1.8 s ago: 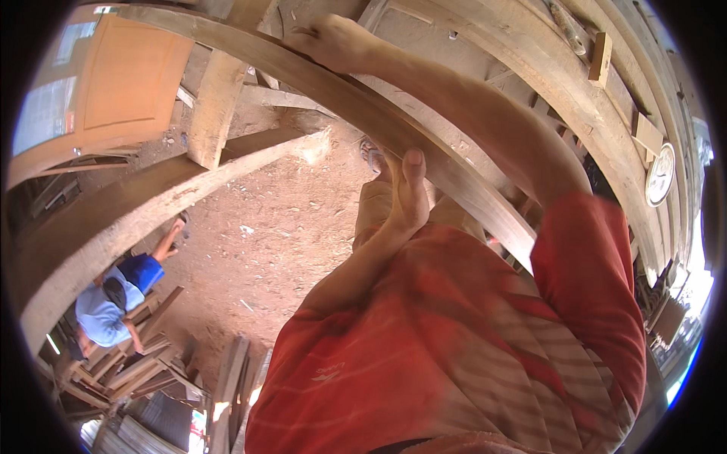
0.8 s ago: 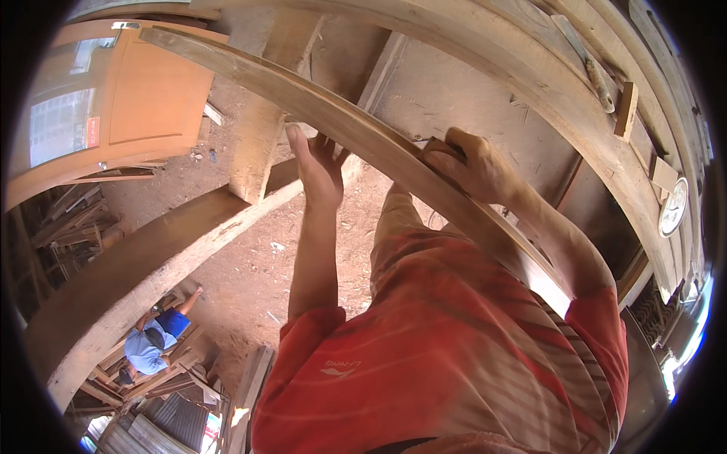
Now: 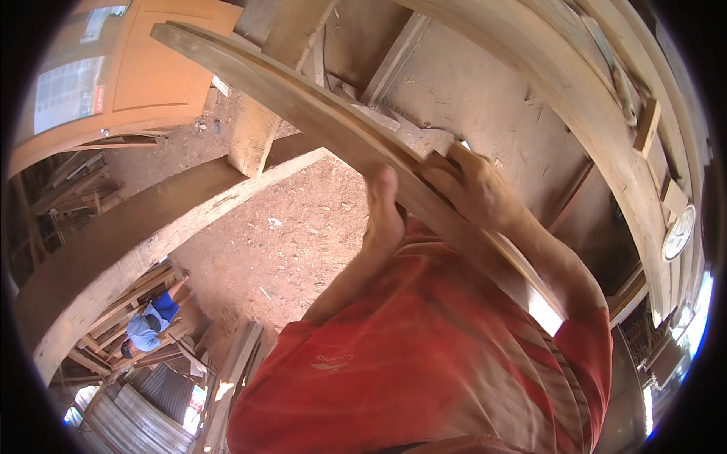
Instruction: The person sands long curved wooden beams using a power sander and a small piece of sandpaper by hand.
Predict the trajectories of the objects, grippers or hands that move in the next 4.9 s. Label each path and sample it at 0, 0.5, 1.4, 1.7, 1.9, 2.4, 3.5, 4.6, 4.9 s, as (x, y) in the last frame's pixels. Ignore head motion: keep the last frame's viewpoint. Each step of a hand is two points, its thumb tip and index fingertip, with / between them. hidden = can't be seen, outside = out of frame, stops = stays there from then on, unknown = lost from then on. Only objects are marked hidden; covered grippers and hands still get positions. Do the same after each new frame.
long grooved wooden beam: (363, 148) (336, 116) (284, 72) (289, 70) (281, 64) (291, 79) (340, 120) (425, 195) (443, 203)
small sandpaper-wrapped block: (435, 166) (394, 126) (206, 15) (203, 15) (180, 16) (197, 13) (262, 36) (441, 159) (542, 269)
left hand: (380, 167)/(392, 146) (279, 97)/(304, 86) (316, 104)/(312, 87) (352, 122)/(321, 97) (339, 112)/(319, 87) (343, 130)/(331, 108) (285, 91)/(309, 79) (252, 66)/(285, 54) (244, 71)/(276, 57)
right hand: (435, 165)/(440, 165) (375, 118)/(382, 121) (203, 18)/(220, 21) (196, 20)/(208, 19) (181, 13)/(190, 10) (191, 20)/(209, 18) (249, 48)/(282, 48) (443, 177)/(453, 172) (532, 272)/(533, 263)

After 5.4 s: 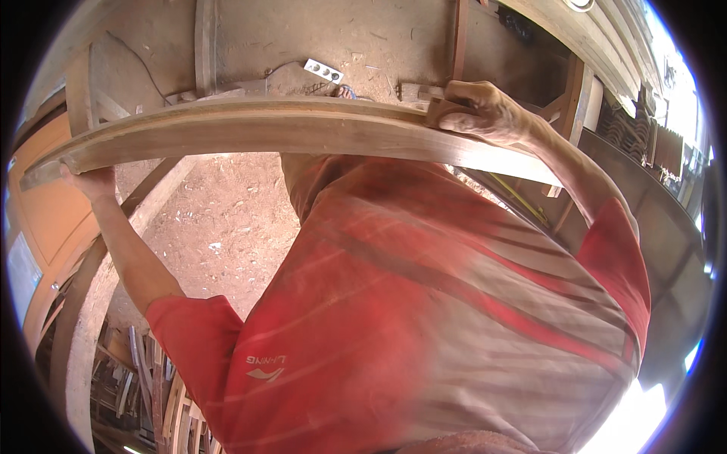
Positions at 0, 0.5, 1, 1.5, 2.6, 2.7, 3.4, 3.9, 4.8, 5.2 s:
long grooved wooden beam: (307, 127) (334, 132) (384, 129) (442, 129) (422, 58) (422, 58) (426, 62) (418, 80) (416, 75) (445, 82)
small sandpaper-wrapped block: (443, 113) (505, 132) (583, 182) (486, 162) (548, 126) (574, 121) (536, 68) (519, 75) (361, 31) (509, 72)
left hand: (62, 160)/(80, 132) (62, 160)/(80, 134) (117, 110)/(101, 98) (345, 142)/(372, 91) (268, 74)/(286, 14) (306, 68)/(319, 7) (332, 37)/(311, 47) (326, 68)/(309, 54) (319, 58)/(312, 50) (325, 57)/(306, 48)
right hand: (423, 119)/(428, 109) (495, 131)/(497, 130) (596, 186)/(588, 180) (508, 176)/(496, 159) (567, 123)/(547, 114) (590, 122)/(572, 111) (539, 72)/(536, 57) (522, 80)/(520, 77) (376, 38)/(384, 38) (510, 77)/(504, 73)

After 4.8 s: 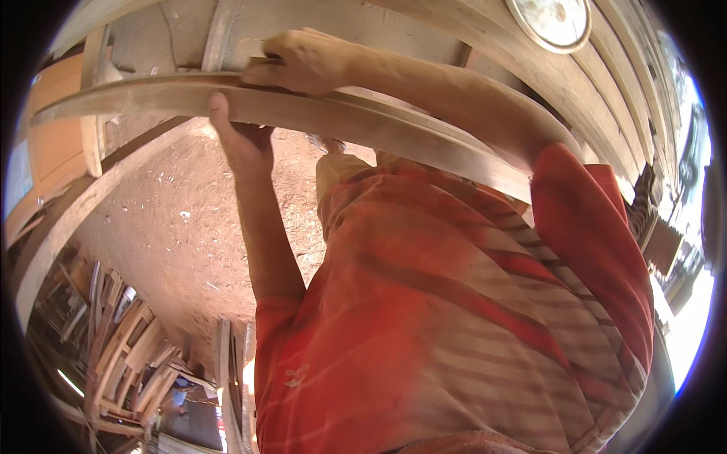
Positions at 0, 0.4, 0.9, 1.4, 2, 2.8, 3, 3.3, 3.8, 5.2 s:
long grooved wooden beam: (318, 113) (346, 124) (401, 141) (473, 155) (473, 155) (424, 141) (436, 148) (438, 155) (498, 169) (522, 178)
small sandpaper-wrapped block: (259, 70) (432, 119) (579, 181) (524, 164) (453, 130) (463, 124) (491, 140) (490, 144) (552, 173) (584, 191)
left hand: (211, 99)/(235, 81) (209, 100)/(226, 80) (199, 104)/(223, 81) (393, 191)/(398, 135) (437, 173)/(455, 108) (477, 132)/(453, 109) (507, 152)/(483, 125) (510, 157)/(482, 137) (562, 183)/(544, 161) (587, 201)/(573, 188)
right hand: (263, 80)/(292, 74) (426, 125)/(431, 120) (574, 176)/(577, 174) (517, 178)/(524, 175) (441, 175)/(456, 154) (588, 186)/(582, 186) (587, 188)/(580, 188) (590, 200)/(581, 193) (595, 215)/(594, 206) (600, 222)/(598, 215)

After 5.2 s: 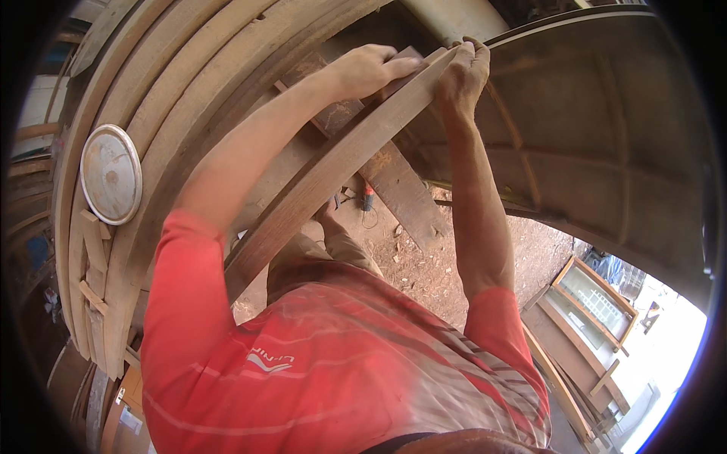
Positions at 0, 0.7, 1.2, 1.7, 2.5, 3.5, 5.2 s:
long grooved wooden beam: (335, 168) (318, 180) (296, 203) (250, 239) (190, 325) (221, 324) (208, 312)
small sandpaper-wrapped block: (406, 61) (406, 57) (312, 142) (170, 259) (266, 342) (292, 320) (231, 303)
left hand: (418, 65)/(402, 74) (415, 59)/(395, 71) (320, 143)/(313, 140) (179, 265)/(174, 267) (189, 355)/(154, 334) (224, 354)/(198, 353) (183, 374)/(166, 369)
right hand: (471, 45)/(466, 41) (467, 38)/(462, 34) (469, 38)/(468, 34) (466, 34)/(473, 31) (265, 351)/(266, 333) (293, 324)/(285, 308) (231, 285)/(222, 282)

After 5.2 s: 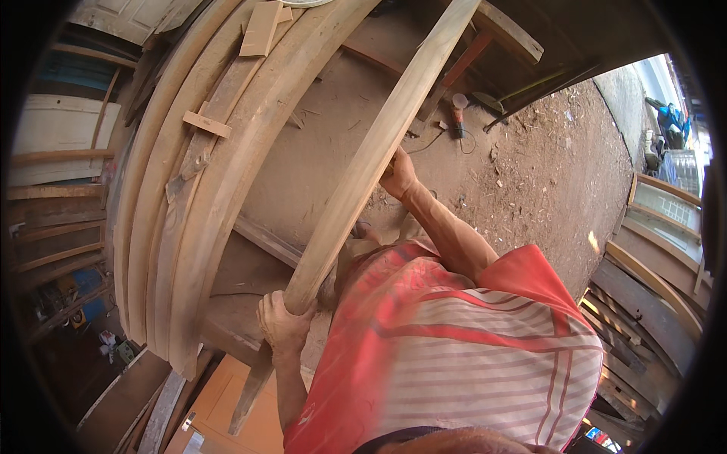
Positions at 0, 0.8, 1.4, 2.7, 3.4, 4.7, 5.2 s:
long grooved wooden beam: (361, 179) (391, 124) (391, 124) (366, 149) (386, 116) (393, 102) (383, 124)
small sandpaper-wrapped block: (386, 170) (431, 191) (441, 164) (415, 107) (460, 29) (404, 136) (430, 83)
left hand: (312, 302)/(284, 297) (422, 188)/(410, 160) (427, 181)/(416, 159) (362, 195)/(337, 149) (357, 210)/(331, 164) (353, 210)/(325, 167) (360, 202)/(333, 157)
right hand: (388, 142)/(377, 141) (429, 198)/(430, 164) (458, 164)/(445, 153) (425, 91)/(416, 104) (470, 17)/(464, 28) (406, 123)/(409, 129) (436, 66)/(437, 85)

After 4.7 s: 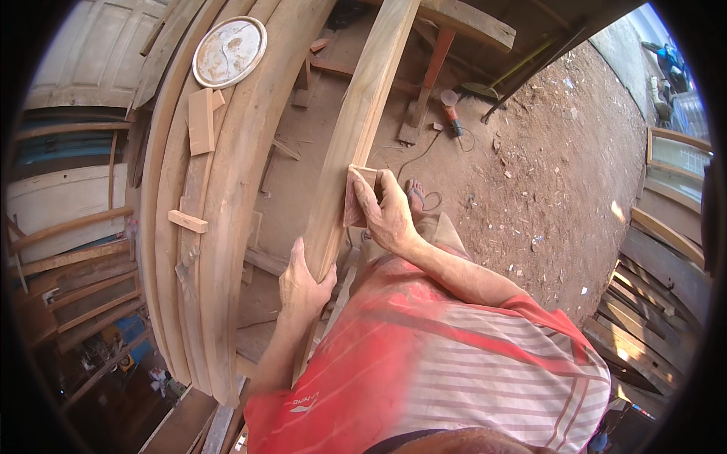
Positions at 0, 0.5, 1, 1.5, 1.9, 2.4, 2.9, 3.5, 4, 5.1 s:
long grooved wooden beam: (346, 153) (338, 186) (345, 173) (346, 141) (357, 113) (367, 66) (381, 41) (392, 27) stops
small sandpaper-wrapped block: (359, 195) (375, 127) (406, 45) (391, 42) (386, 85) (400, 26) outside outside stops
left hand: (332, 269)/(297, 236) (334, 263)/(300, 227) (335, 265)/(300, 231) (332, 269)/(294, 236) (357, 164)/(310, 117) (357, 173)/(326, 155) (362, 175)/(330, 160) (361, 173)/(330, 156) stops
right hand: (356, 184)/(365, 182) (373, 110)/(387, 124) (395, 38)/(409, 46) (394, 23)/(401, 37) (385, 63)/(399, 79) (399, 8)/(407, 24) outside outside stops

